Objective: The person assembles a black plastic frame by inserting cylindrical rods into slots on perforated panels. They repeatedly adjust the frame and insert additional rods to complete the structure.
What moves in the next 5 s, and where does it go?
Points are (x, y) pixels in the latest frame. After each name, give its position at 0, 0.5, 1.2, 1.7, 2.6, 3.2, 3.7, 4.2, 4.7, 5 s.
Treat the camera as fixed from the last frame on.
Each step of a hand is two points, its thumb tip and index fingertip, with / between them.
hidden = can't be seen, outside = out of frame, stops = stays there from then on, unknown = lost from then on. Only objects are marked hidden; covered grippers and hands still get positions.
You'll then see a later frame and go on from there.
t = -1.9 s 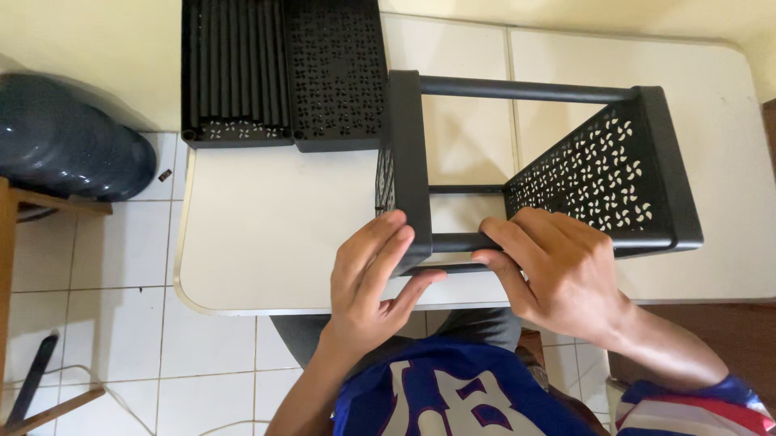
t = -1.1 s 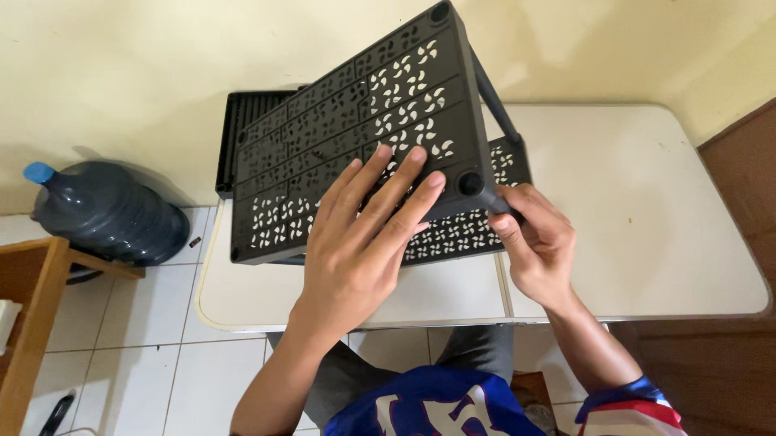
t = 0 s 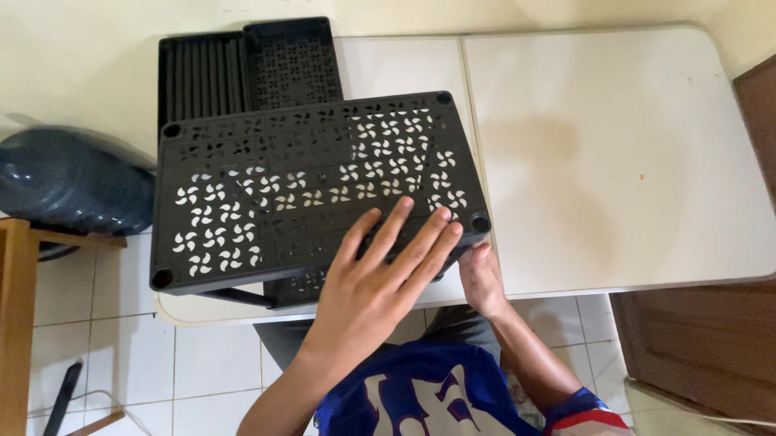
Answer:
black plastic rack frame with perforated panels: (321, 200) (316, 209) (308, 210) (311, 210) (318, 205) (313, 189) (321, 192) stops
left hand: (421, 262)/(454, 222) (453, 269)/(455, 235) (454, 262)/(458, 241) (454, 263)/(457, 240) (459, 274)/(455, 232) (454, 157)/(416, 89) (459, 159)/(432, 95) (459, 155)/(434, 90) (461, 162)/(437, 94) (459, 162)/(435, 99)
right hand: (490, 249)/(455, 215) (506, 236)/(462, 230) (498, 242)/(455, 242) (496, 241)/(452, 246) (498, 232)/(451, 239) (470, 106)/(425, 119) (466, 124)/(408, 150) (467, 126)/(418, 150) (462, 121)/(430, 162) (462, 119)/(419, 154)

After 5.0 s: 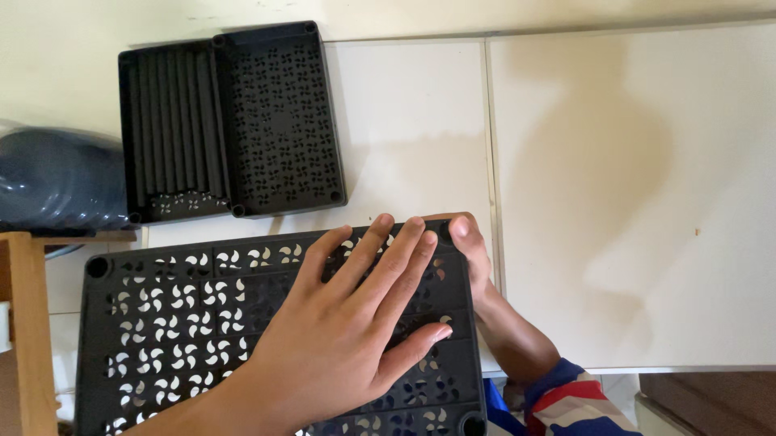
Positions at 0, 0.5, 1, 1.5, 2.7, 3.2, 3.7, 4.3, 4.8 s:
black plastic rack frame with perforated panels: (281, 342) (282, 344) (282, 334) (285, 310) (268, 350) (277, 350) (274, 342) (275, 342) (291, 333)
left hand: (447, 336)/(422, 242) (446, 334)/(424, 241) (450, 393)/(432, 301) (444, 431)/(448, 380) (239, 428)/(211, 413) (148, 420)/(199, 365) (202, 388)/(241, 395) (208, 379)/(241, 394) (218, 357)/(240, 380)
right hand: (462, 219)/(410, 248) (465, 215)/(411, 240) (485, 311)/(468, 273) (491, 334)/(448, 305) (462, 386)/(441, 366) (270, 430)/(240, 416) (219, 423)/(196, 423) (233, 410)/(199, 416) (230, 412)/(197, 413)

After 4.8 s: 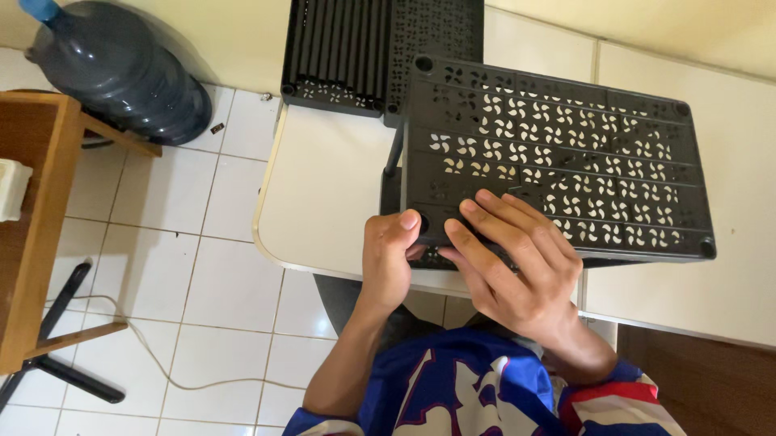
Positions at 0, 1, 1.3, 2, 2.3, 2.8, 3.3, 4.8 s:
black plastic rack frame with perforated panels: (548, 167) (617, 195) (629, 190) (617, 178) (620, 167) (617, 178) (620, 175) (623, 189)
left hand: (408, 210)/(397, 250) (469, 253)/(468, 279) (438, 193)/(454, 213) (485, 128)/(472, 171) (485, 137)/(466, 175) (479, 135)/(468, 174) (479, 137)/(466, 176) (502, 196)/(462, 140)
right hand: (447, 246)/(451, 222) (510, 293)/(517, 258) (535, 272)/(539, 229) (516, 217)/(516, 125) (515, 217)/(516, 127) (509, 211)/(513, 125) (507, 214)/(512, 129) (711, 223)/(749, 184)

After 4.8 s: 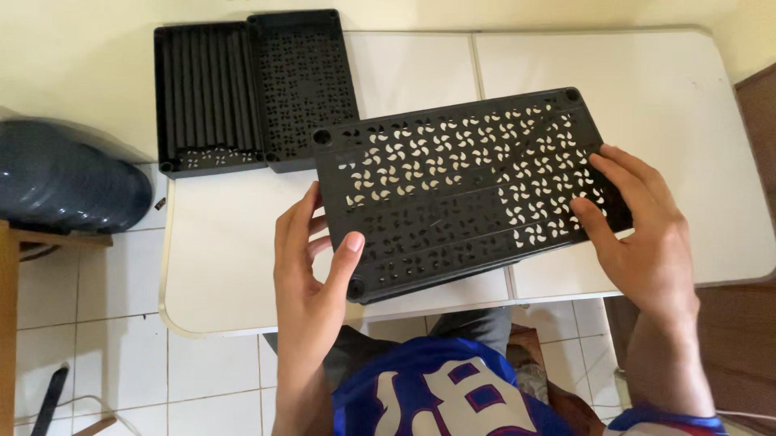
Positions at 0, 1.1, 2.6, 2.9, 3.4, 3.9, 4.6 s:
black plastic rack frame with perforated panels: (467, 196) (557, 152) (573, 131) stops
left hand: (357, 230)/(319, 182) (431, 175)/(420, 125) (473, 143)/(451, 108) (462, 168)/(442, 130) (404, 206)/(385, 173) (331, 225)/(310, 196) (261, 184)/(244, 168)
right hand: (577, 200)/(598, 157) (648, 216)/(696, 168) (557, 246)/(613, 236) (559, 254)/(607, 246) (489, 244)/(511, 225) (406, 234)/(410, 213) (300, 189)/(290, 166)

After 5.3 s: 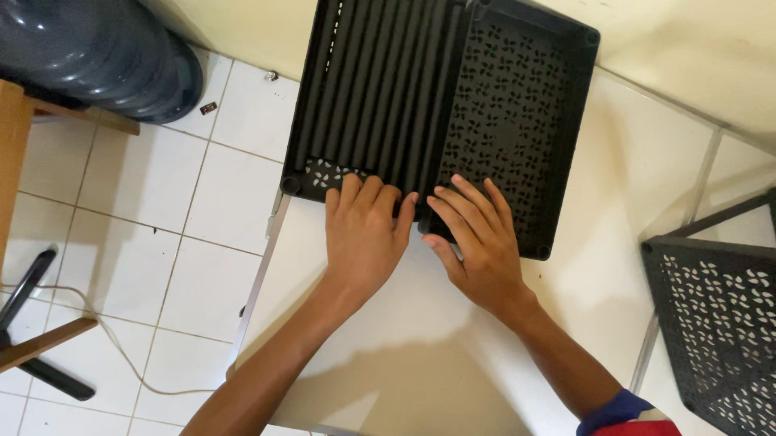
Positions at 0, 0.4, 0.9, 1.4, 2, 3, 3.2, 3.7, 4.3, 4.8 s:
black cylindrical rod: (428, 103) (433, 174) (560, 322) (565, 384) (554, 401) (564, 408) (556, 409) (524, 418) (533, 400) (591, 389)
left hand: (413, 196)/(397, 205) (398, 267)/(387, 271) (463, 380)/(456, 371) (444, 365)/(444, 351) (503, 383)/(500, 364) (476, 383)/(484, 366) (478, 388)/(484, 372) (539, 407)/(541, 391) (534, 398)/(535, 381) (618, 417)/(605, 400)
right hand: (422, 236)/(432, 197) (449, 261)/(455, 232) (555, 315)/(539, 271) (611, 369)/(597, 342) (596, 391)/(593, 371) (640, 399)/(639, 382) (632, 396)/(630, 376) (595, 406)/(600, 386) (592, 403)/(603, 392) (520, 420)/(520, 396)

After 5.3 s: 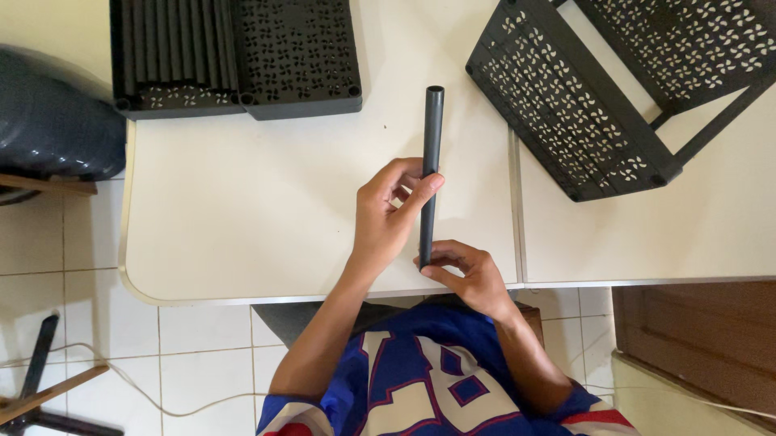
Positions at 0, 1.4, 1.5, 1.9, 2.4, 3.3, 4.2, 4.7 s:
black plastic rack frame with perforated panels: (618, 78) (597, 97) (598, 100) (570, 122) (552, 135) (554, 137) stops
black cylindrical rod: (430, 177) (473, 226) (460, 225) (399, 232) (367, 232) (349, 234) stops
left hand: (440, 180)/(434, 173) (496, 229)/(492, 211) (485, 231)/(481, 211) (431, 240)/(428, 211) (402, 243)/(402, 210) (408, 240)/(411, 212) (426, 241)/(425, 215) (411, 221)/(412, 213)
right hand: (426, 272)/(422, 251) (582, 210)/(607, 184) (570, 215)/(593, 191) (515, 228)/(530, 205) (490, 238)/(505, 213) stops

